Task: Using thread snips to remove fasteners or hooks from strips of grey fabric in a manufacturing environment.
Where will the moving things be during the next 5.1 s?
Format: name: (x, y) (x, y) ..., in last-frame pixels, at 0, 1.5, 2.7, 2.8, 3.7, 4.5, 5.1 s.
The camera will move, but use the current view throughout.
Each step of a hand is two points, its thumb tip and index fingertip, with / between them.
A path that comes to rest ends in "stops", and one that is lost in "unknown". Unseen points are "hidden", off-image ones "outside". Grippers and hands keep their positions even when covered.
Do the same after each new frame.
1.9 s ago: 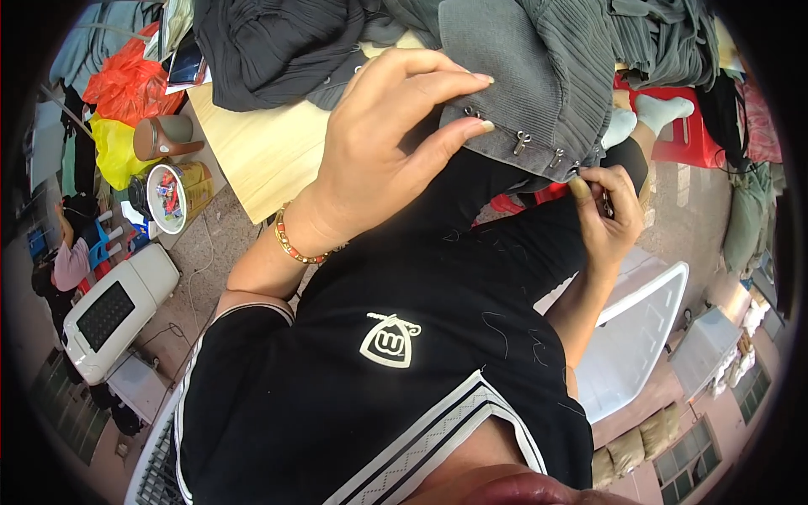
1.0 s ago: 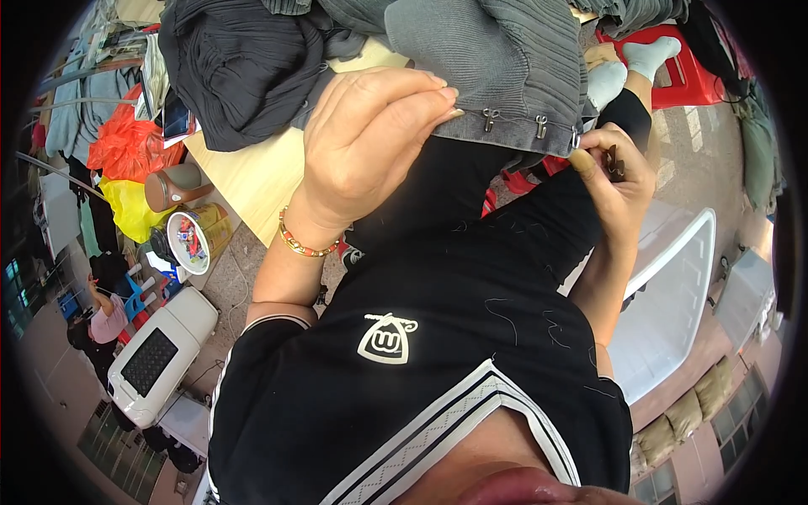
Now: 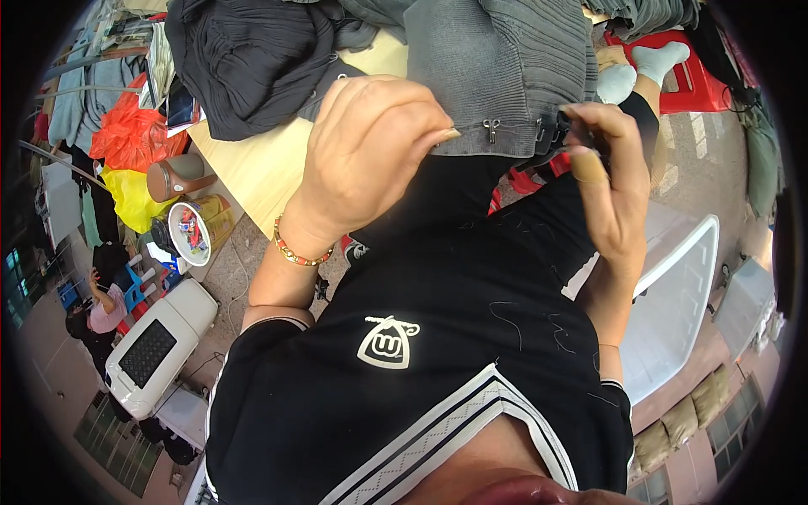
grey ribbed garment with metal hooks: (502, 69) (486, 48) (481, 34) (482, 42) (502, 59) (493, 78) (484, 80)
thread snips: (586, 136) (487, 119) (479, 99) (502, 108) (568, 144) (560, 154) (522, 143)
left hand: (441, 132)/(437, 119) (395, 96)/(407, 74) (412, 108)/(424, 78) (408, 105)/(417, 78) (433, 97)/(448, 79) (435, 145)/(437, 137) (423, 140)/(426, 131)
right hand: (565, 150)/(569, 108) (498, 152)/(490, 94) (488, 130)/(478, 81) (499, 132)/(495, 81) (542, 160)/(567, 115) (536, 169)/(558, 125) (510, 160)/(522, 114)

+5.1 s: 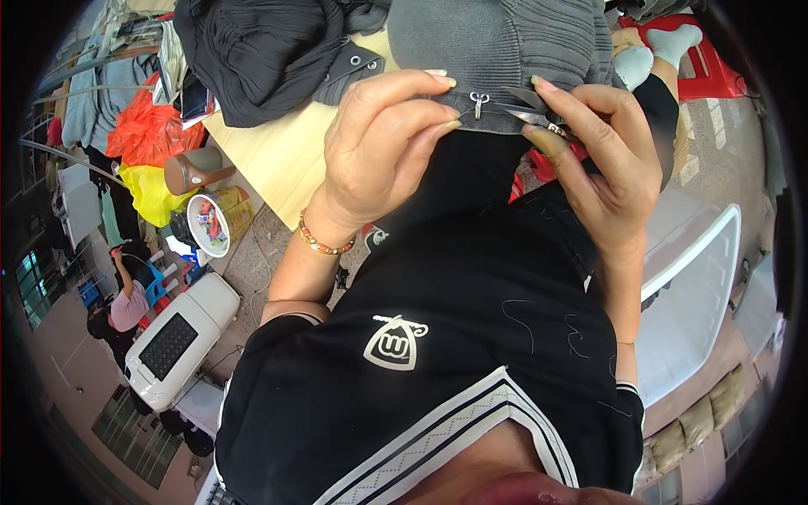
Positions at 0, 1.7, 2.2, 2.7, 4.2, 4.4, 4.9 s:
grey ribbed garment with metal hooks: (499, 53) (497, 56) (500, 51) (497, 50) (512, 56) (509, 55) (515, 52)
thread snips: (543, 116) (522, 119) (505, 114) (498, 111) (568, 130) (566, 127) (577, 132)
left hand: (440, 117)/(443, 106) (435, 120)/(434, 109) (438, 110)/(432, 100) (438, 111)/(432, 102) (457, 108)/(460, 100) (466, 114)/(463, 92) (468, 94)/(477, 82)
right hand: (531, 135)/(540, 85) (529, 137)/(523, 91) (525, 132)/(508, 86) (520, 133)/(504, 86) (554, 148)/(568, 102) (552, 144)/(566, 97) (559, 149)/(578, 104)

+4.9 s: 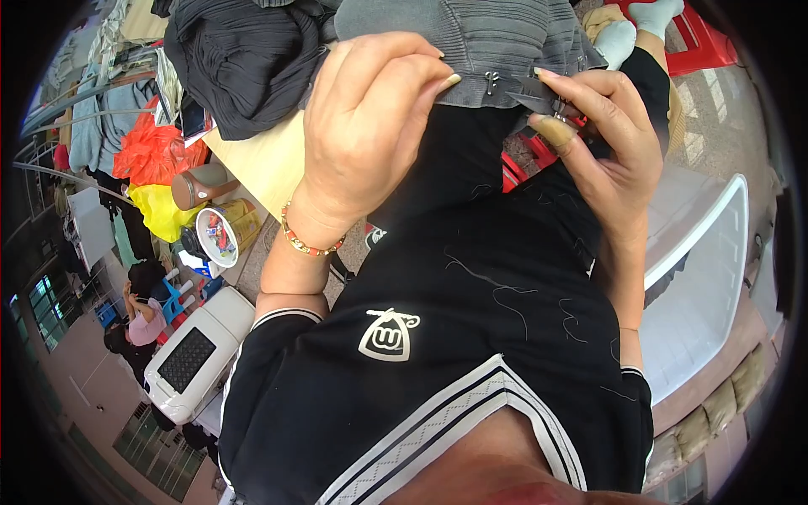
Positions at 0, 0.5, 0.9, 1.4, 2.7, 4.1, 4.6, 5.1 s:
grey ribbed garment with metal hooks: (473, 35) (472, 34) (471, 32) (474, 36) (470, 19) stops
thread snips: (549, 105) (535, 95) (509, 91) (567, 73) (524, 70) (509, 75) stops
left hand: (436, 83)/(439, 69) (456, 113)/(448, 100) (453, 107)/(444, 94) (376, 58)/(373, 44) (428, 66)/(428, 37) (389, 88)/(389, 77) (429, 65)/(427, 48) (448, 77)/(441, 69)
right hand: (535, 125)/(543, 75) (533, 114)/(529, 67) (522, 106)/(510, 69) (549, 86)/(556, 45) (524, 88)/(514, 39) (523, 95)/(501, 43) (512, 95)/(506, 49) (506, 95)/(504, 43)

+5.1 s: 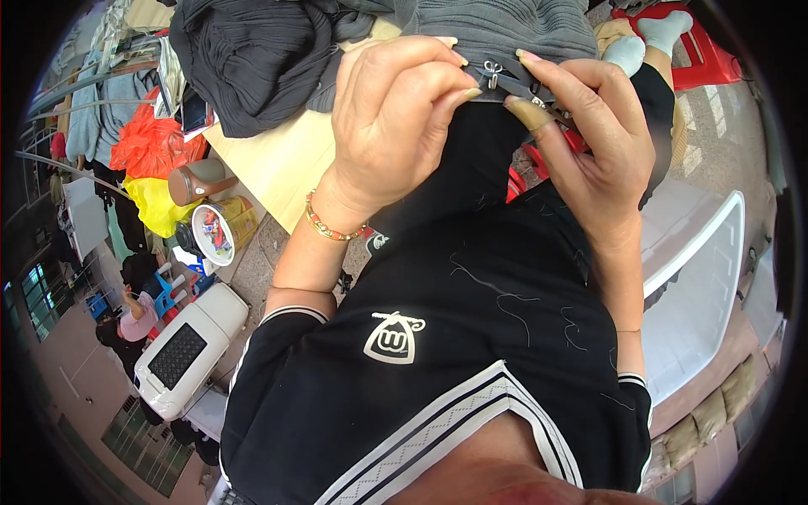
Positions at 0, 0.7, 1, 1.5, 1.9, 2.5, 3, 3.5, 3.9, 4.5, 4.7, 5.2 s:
grey ribbed garment with metal hooks: (495, 28) (500, 36) (520, 34) (532, 37) (531, 36) (489, 40) (487, 52) (482, 40) (472, 30) (481, 28) (470, 15) (497, 3)
thread snips: (528, 90) (581, 79) (596, 99) (565, 102) (553, 96) (587, 101) (587, 107) (531, 91) (495, 83) (510, 83) (502, 82) (498, 95)
left hand: (465, 88)/(461, 79) (473, 97)/(462, 58) (484, 88)/(500, 56) (501, 80)/(505, 68) (504, 82)/(502, 70) (394, 66)/(384, 54) (379, 62)/(375, 35) (412, 65)/(418, 51) (410, 70)/(409, 55) (430, 82)/(435, 61) (422, 78)/(421, 68) (421, 86)/(411, 72)
right hand: (522, 109)/(528, 58) (562, 87)/(575, 47) (575, 108)/(594, 71) (552, 114)/(564, 72) (545, 111)/(554, 71) (564, 109)/(578, 71) (556, 117)/(573, 72) (521, 111)/(519, 57) (509, 108)/(485, 51) (524, 102)/(507, 56) (514, 105)/(506, 57) (498, 113)/(496, 66)

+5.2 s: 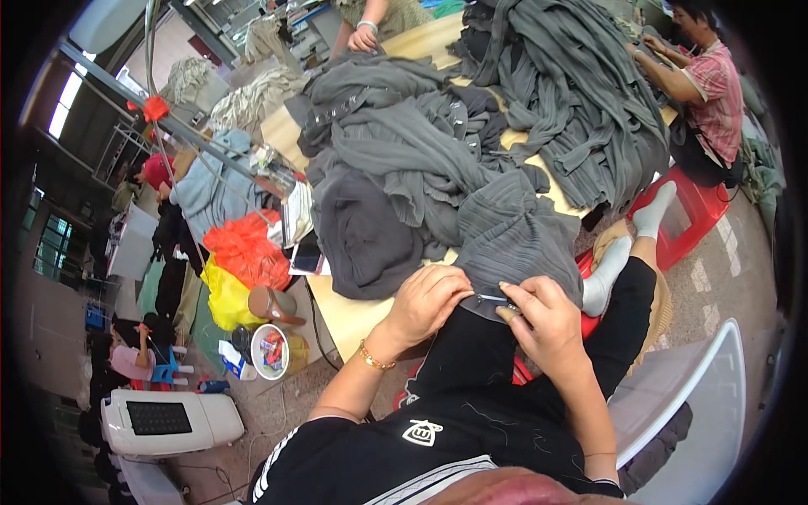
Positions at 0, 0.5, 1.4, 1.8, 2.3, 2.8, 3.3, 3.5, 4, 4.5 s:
grey ribbed garment with metal hooks: (515, 246) (508, 252) (507, 258) (508, 255) (508, 257) (495, 246) (490, 232) (508, 224) (522, 278) (519, 269)
thread snips: (508, 303) (506, 291) (512, 295) (507, 296) (501, 291) (494, 280) (478, 275) (480, 280) (592, 287) (561, 307)
left hand: (468, 295)/(464, 287) (461, 276)/(458, 271) (469, 284)/(475, 278) (471, 281)/(473, 275) (464, 274)/(466, 267) (442, 265)/(450, 259) (449, 262)/(452, 260) (449, 269)/(453, 265) (479, 312)/(473, 303) (485, 288)/(489, 284)
right hand: (507, 314)/(508, 287) (507, 302)/(506, 276) (515, 308)/(512, 282) (513, 308)/(507, 284) (518, 301)/(502, 279) (507, 287)/(492, 264) (486, 286)/(484, 271) (487, 291)/(487, 276) (571, 290)/(575, 261) (542, 314)/(546, 286)

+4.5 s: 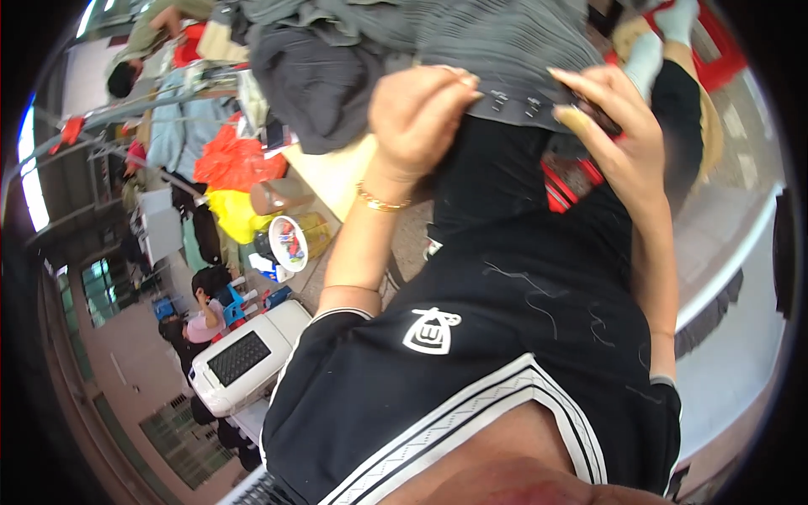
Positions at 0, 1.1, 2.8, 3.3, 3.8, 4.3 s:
grey ribbed garment with metal hooks: (508, 57) (494, 62) (513, 75) (486, 71) stops
thread snips: (586, 104) (517, 102) hidden (554, 92) (531, 102) (520, 103)
left hand: (469, 91)/(469, 84) (469, 94)/(465, 88) (411, 39)/(426, 35) (426, 60)/(420, 39) (446, 88)/(467, 80) (450, 85)/(469, 80)
right hand: (561, 116)/(555, 74) (527, 115)/(519, 73) (556, 67)/(549, 43) (532, 105)/(524, 58) (529, 115)/(519, 68) (526, 122)/(512, 75)

